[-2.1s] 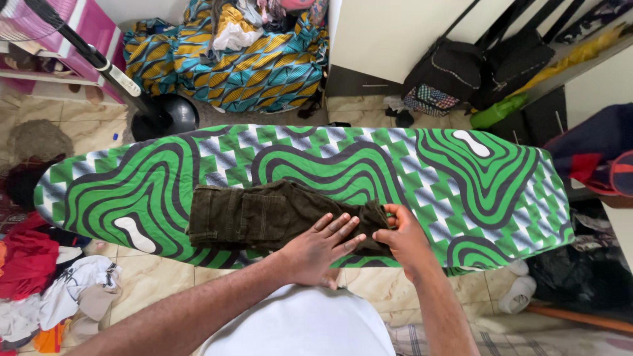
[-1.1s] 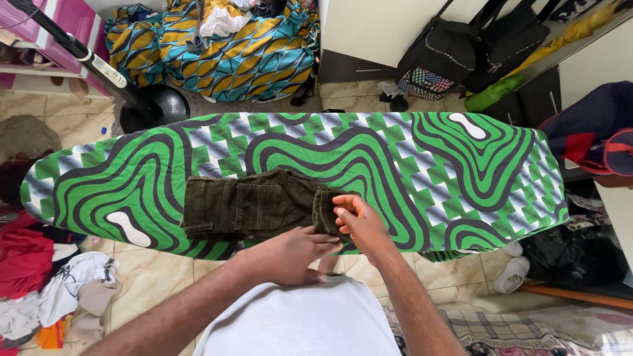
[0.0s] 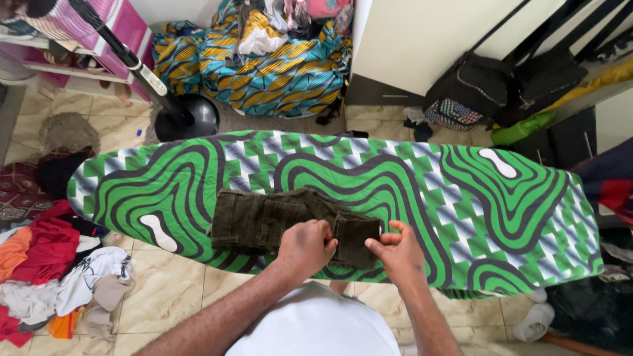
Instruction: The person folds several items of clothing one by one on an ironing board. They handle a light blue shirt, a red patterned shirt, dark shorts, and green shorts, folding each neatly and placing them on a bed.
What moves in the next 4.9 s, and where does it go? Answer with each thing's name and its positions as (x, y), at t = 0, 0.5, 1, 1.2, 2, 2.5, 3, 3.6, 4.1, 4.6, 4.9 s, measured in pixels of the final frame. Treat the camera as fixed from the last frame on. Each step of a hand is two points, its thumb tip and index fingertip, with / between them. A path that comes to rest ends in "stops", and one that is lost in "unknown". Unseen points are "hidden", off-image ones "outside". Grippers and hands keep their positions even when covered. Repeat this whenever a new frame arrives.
dark olive green shorts: (295, 220) (332, 217) (326, 213) (327, 212) (299, 218) (285, 209) (289, 211) (327, 191) (338, 193) (329, 195) (336, 196)
left hand: (336, 242)/(326, 239) (339, 252)/(331, 204) (356, 264)/(351, 208) (353, 240)/(348, 204) (290, 217)/(291, 222) (262, 204)/(255, 204) (270, 211)/(241, 192) (283, 175)/(280, 165) (318, 192)/(306, 171) (315, 207)/(301, 176) (318, 208)/(303, 179)
right hand: (366, 242)/(388, 224) (395, 228)/(399, 219) (383, 225)/(397, 209) (382, 221)/(400, 202) (302, 250)/(320, 207) (276, 247)/(294, 199) (283, 260)/(292, 206) (348, 205)/(346, 176) (362, 191)/(387, 162) (320, 197)/(331, 162) (321, 200)/(334, 166)

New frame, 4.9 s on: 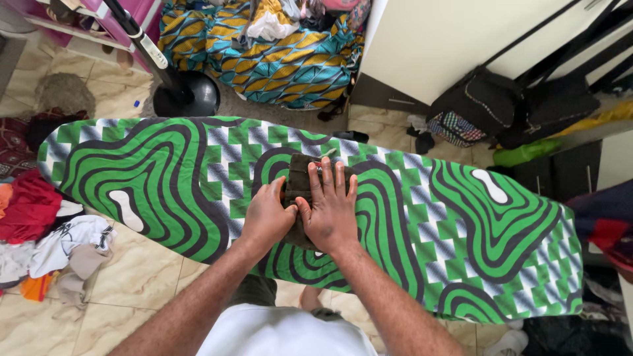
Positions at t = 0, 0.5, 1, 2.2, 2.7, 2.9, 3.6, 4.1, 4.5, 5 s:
dark olive green shorts: (315, 196) (313, 186) (332, 203) outside outside outside outside outside stops
left hand: (296, 207)/(282, 176) (305, 192)/(295, 181) (322, 210)/(340, 195) outside outside outside outside outside outside outside
right hand: (298, 199)/(314, 164) (325, 198)/(357, 177) (341, 231)/(360, 221) outside outside outside outside outside outside outside

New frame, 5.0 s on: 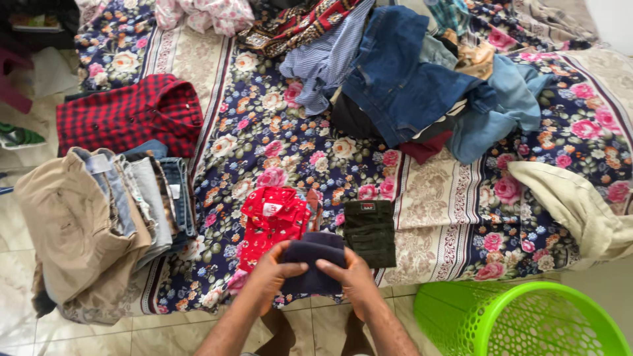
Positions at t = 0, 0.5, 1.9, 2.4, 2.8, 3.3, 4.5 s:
small folded navy shorts: (314, 264) (381, 226) (399, 225) stops
blue denim shorts: (405, 77) (405, 77) (405, 77) (401, 90) (426, 79) (484, 88) outside
left hand: (306, 263)/(302, 243) (375, 228)/(364, 215) (390, 200)/(386, 193) (404, 148)/(397, 140) (417, 159)/(407, 165) (501, 48)/outside outside
right hand: (320, 263)/(321, 248) (388, 229)/(396, 212) (415, 200)/(412, 194) (433, 114)/(444, 111) (478, 90)/(462, 81) (552, 145)/(525, 137) outside

